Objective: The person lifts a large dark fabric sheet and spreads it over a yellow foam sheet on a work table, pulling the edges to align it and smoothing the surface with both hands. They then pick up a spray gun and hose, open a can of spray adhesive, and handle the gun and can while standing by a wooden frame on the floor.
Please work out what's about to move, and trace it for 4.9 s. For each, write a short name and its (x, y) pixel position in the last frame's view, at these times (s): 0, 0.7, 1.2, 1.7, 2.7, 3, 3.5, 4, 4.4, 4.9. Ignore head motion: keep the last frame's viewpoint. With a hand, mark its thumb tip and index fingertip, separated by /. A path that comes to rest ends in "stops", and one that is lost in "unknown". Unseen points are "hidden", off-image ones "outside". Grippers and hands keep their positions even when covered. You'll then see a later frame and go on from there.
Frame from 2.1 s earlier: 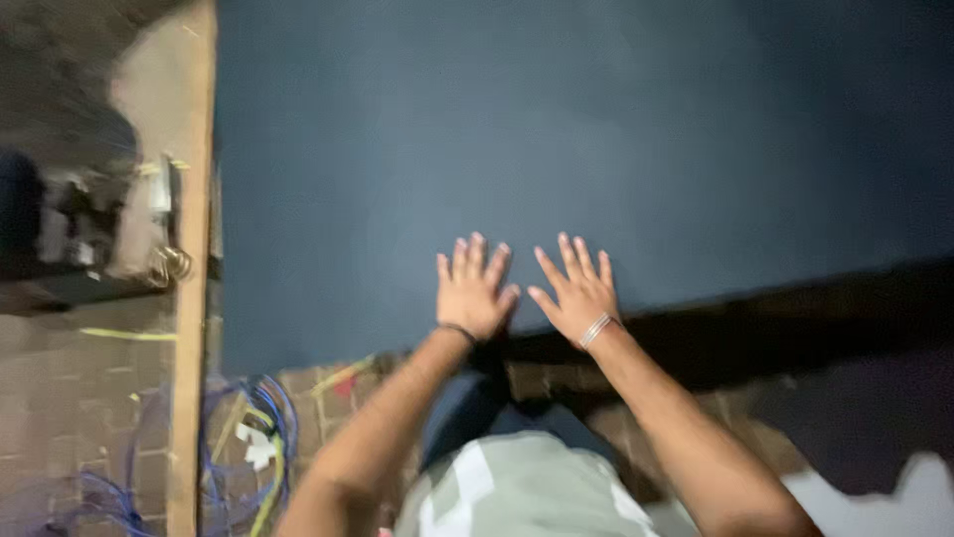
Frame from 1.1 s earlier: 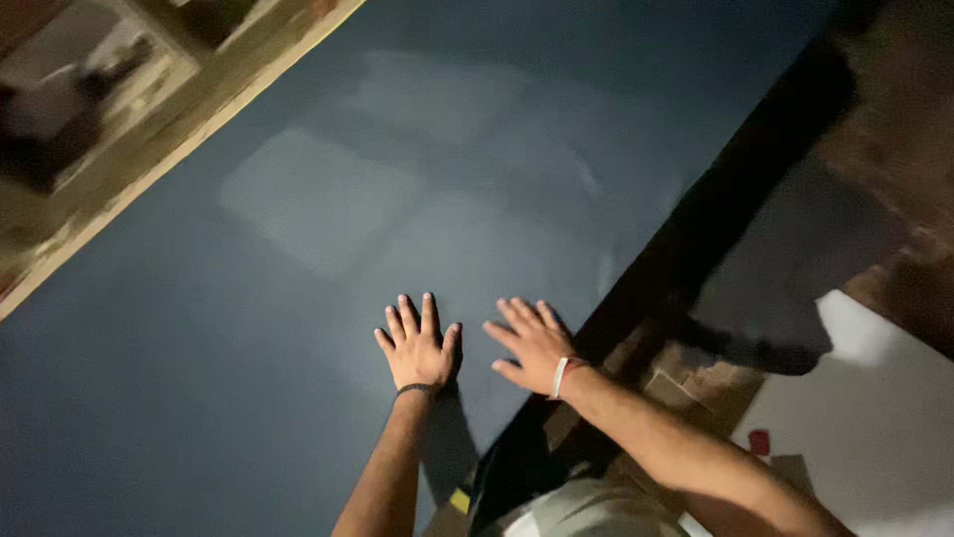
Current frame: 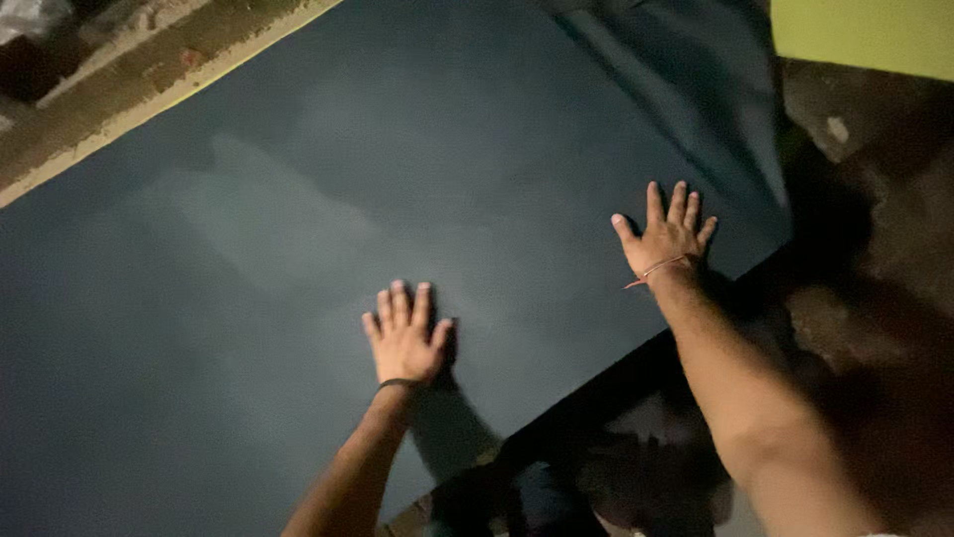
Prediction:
left hand: (448, 320)/(420, 285) (464, 297)/(437, 263) (493, 173)/(470, 143) (505, 149)/(477, 121) (521, 325)/(502, 291) (431, 376)/(402, 353) (370, 417)/(341, 395) (344, 445)/(303, 426) (266, 496)/(250, 492) outside
right hand: (610, 218)/(651, 182) (513, 260)/(523, 218) (496, 174)/(502, 133) (484, 118)/(497, 68) (561, 213)/(566, 171) (546, 205)/(555, 163) (411, 349)/(393, 300) (330, 375)/(311, 316) (286, 414)/(256, 370) (266, 442)/(236, 407)

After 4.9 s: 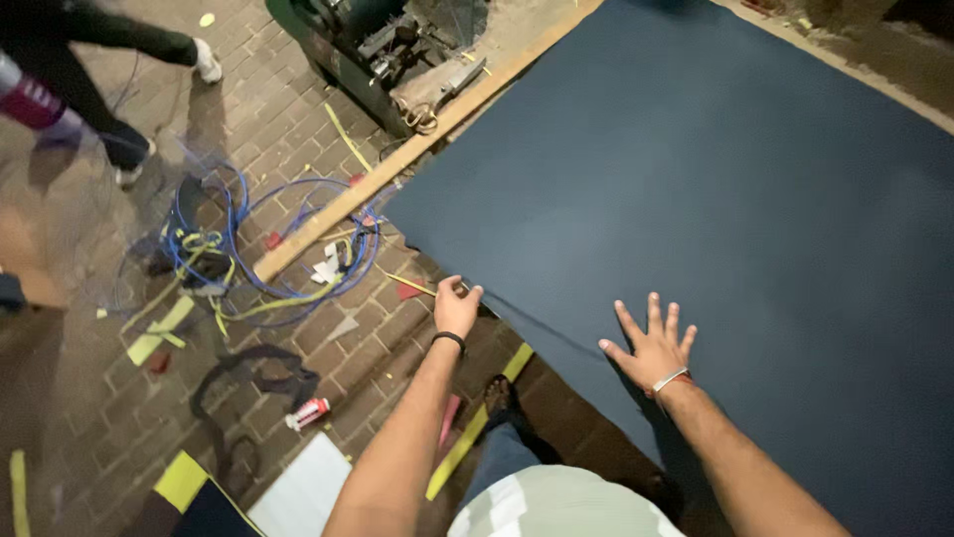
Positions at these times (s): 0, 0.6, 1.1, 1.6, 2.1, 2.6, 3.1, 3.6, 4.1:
dark blue fabric sheet: (790, 283) (788, 307) (803, 296) (868, 335) (813, 321) (856, 359) (910, 423) (953, 412) (939, 419)
left hand: (480, 285)/(457, 274) (474, 263)/(443, 257) (591, 336)/(591, 323) (675, 435)/(674, 426) (615, 426)/(613, 416) (732, 482)/(730, 473) outside/(862, 533) outside/(767, 525) (807, 509)/(805, 495)
right hand: (601, 345)/(617, 303) (566, 363)/(570, 316) (632, 295)/(612, 287) (748, 349)/(769, 336) (840, 363)/(858, 353) outside outside outside/(939, 501) (862, 510)/(860, 499)

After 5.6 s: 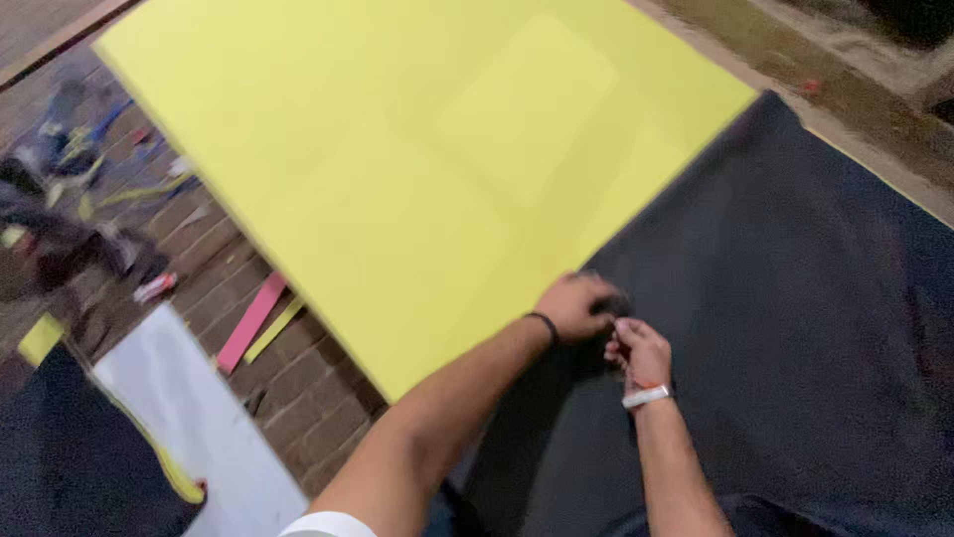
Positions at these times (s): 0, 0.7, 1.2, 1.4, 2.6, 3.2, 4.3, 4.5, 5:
left hand: (607, 324)/(617, 300) (320, 345)/(322, 334) (241, 316)/(257, 319) (193, 282)/(215, 291) (28, 231)/(32, 228) outside outside outside outside
right hand: (621, 322)/(616, 324) (350, 329)/(346, 339) (325, 253)/(321, 263) (277, 220)/(278, 228) (156, 106)/(161, 114) (49, 58)/(56, 68) outside/(1, 1) outside (19, 74)/(45, 71)

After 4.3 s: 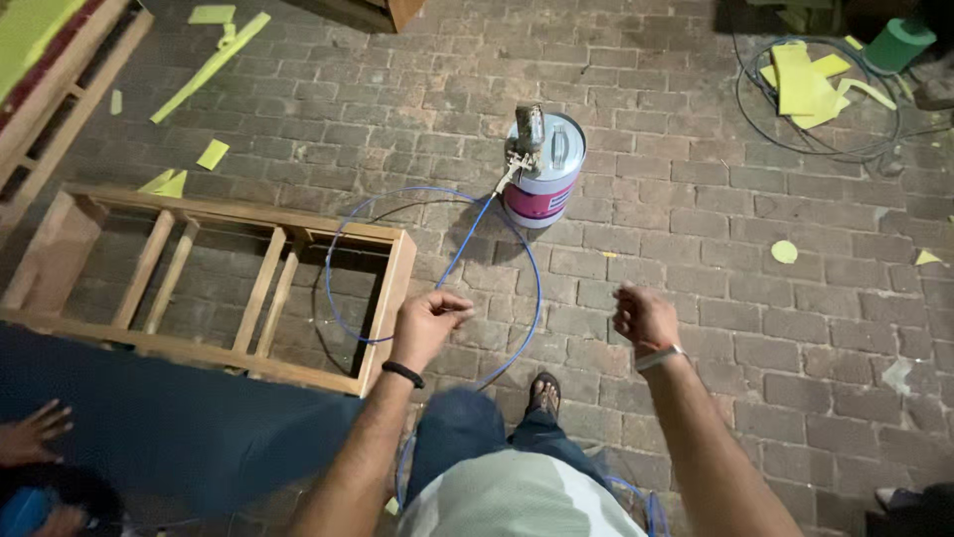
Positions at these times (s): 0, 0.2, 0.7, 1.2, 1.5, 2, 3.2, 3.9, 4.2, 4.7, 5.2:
glue-crusted spray gun: (526, 143) (526, 143) (526, 143) (526, 170) (541, 180) (551, 50) outside outside outside (258, 92) (268, 129)
round metal spray cup lid: (528, 112) (528, 112) (528, 112) (534, 143) (551, 153) (593, 40) outside outside outside outside (379, 54)
blue air hose: (537, 283) (537, 283) (537, 283) (425, 236) (418, 245) (414, 181) (382, 88) (415, 40) (495, 92) (500, 149) (507, 156)
left hand: (467, 315)/(467, 308) (458, 286)/(451, 286) (427, 249)/(431, 243) (413, 320)/(417, 317) (422, 326)/(425, 327) (455, 245)/(459, 242) outside outside outside/(508, 2) (465, 74)/(443, 125) (455, 157)/(439, 191)
right hand: (628, 287)/(623, 298) (588, 262)/(582, 270) (523, 262)/(543, 262) (517, 284)/(562, 284) (530, 304)/(558, 302) (527, 220)/(540, 211) (469, 89)/(470, 63) (465, 112)/(480, 104) (439, 158)/(461, 171) (318, 221)/(315, 243) (318, 229)/(313, 254)

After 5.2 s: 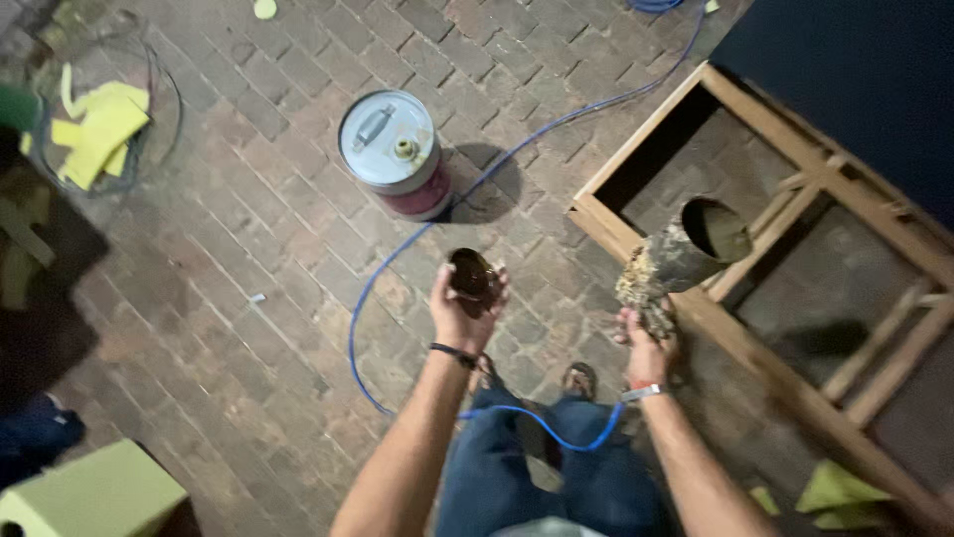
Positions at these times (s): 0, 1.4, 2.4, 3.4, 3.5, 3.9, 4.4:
glue-crusted spray gun: (666, 265) (655, 175) (565, 215) (531, 241) (536, 244) (549, 265) (553, 287)
round metal spray cup lid: (471, 276) (595, 195) (597, 203) stops
pink and white adhesive can: (396, 154) (396, 154) (385, 144) (454, 174) (457, 178) (459, 190) (463, 196)
blue air hose: (391, 257) (458, 206) (483, 180) (332, 285) (339, 271) (342, 258) (349, 247)
left hand: (445, 269)/(483, 260) (580, 197)/(590, 199) (360, 67)/(340, 66) (470, 141)/(461, 141) (484, 151)/(474, 152) (508, 188)/(503, 187) (519, 246)/(520, 238)
right hand: (632, 313)/(650, 292) (606, 214)/(609, 206) (560, 264)/(571, 247) (547, 283)/(556, 256) (555, 288)/(563, 265) (561, 299)/(569, 273) (579, 324)/(569, 294)

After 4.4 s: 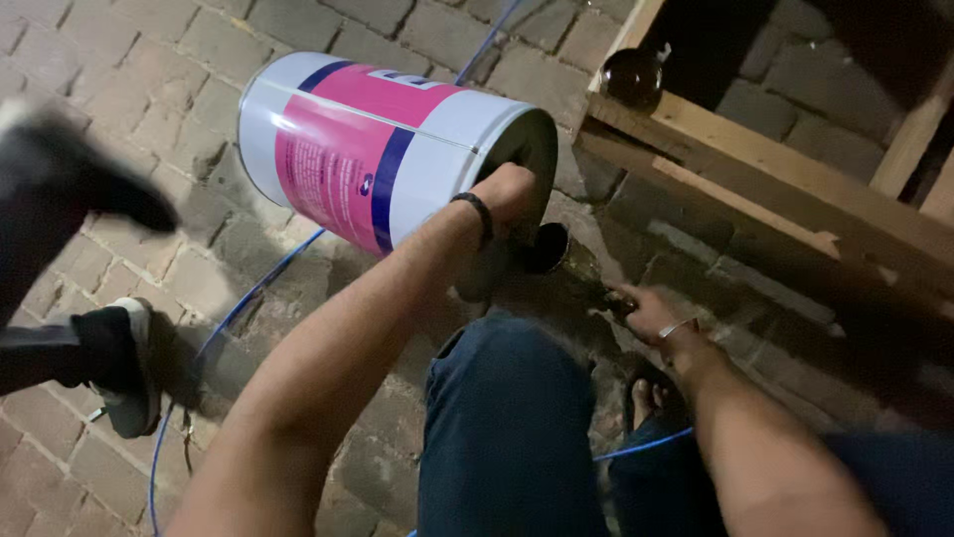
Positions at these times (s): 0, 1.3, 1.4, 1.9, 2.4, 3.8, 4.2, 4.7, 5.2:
glue-crusted spray gun: (575, 270) (557, 271) (554, 261) (503, 191) (493, 114) (522, 84) (603, 54) (703, 61) (742, 88)
round metal spray cup lid: (632, 78) (632, 78) (632, 78) (632, 78) (632, 78) (632, 78) (632, 78) (632, 78) (607, 70)
pink and white adhesive can: (391, 161) (381, 161) (377, 151) (346, 93) (255, 70) (235, 69) (218, 75) stops
blue air hose: (261, 286) (258, 293) (282, 264) (320, 252) (323, 223) (327, 231) (322, 229) (391, 152) (421, 104)
left hand: (510, 222)/(509, 211) (518, 185)/(517, 197) (504, 152)/(505, 164) (349, 51)/(360, 50) outside outside (120, 45)/outside (596, 138)/(620, 114) (627, 108)/(664, 81)
right hand: (627, 316)/(601, 274) (602, 309)/(593, 276) (589, 301)/(589, 268) (540, 241)/(544, 217) (510, 186)/(509, 175) (529, 174)/(528, 154) (595, 156)/(598, 134) (673, 170)/(708, 130) (686, 199)/(735, 157)

